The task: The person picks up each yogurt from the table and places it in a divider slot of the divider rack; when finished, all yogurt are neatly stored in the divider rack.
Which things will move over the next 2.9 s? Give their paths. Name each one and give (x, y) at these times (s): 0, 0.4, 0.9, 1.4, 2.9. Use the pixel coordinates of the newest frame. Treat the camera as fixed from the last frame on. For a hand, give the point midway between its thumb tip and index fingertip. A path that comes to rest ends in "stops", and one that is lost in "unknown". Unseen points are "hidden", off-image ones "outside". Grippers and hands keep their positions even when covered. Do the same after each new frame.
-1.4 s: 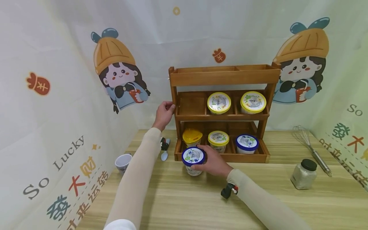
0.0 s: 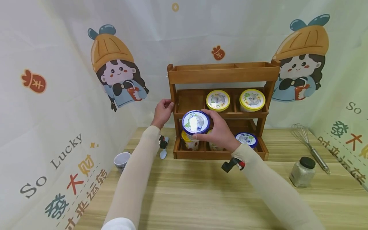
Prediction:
blue-lidded yogurt cup: (196, 125) (194, 111) (191, 101) (188, 98) (187, 102)
right hand: (192, 122) (191, 110) (187, 102) (185, 99) (185, 103)

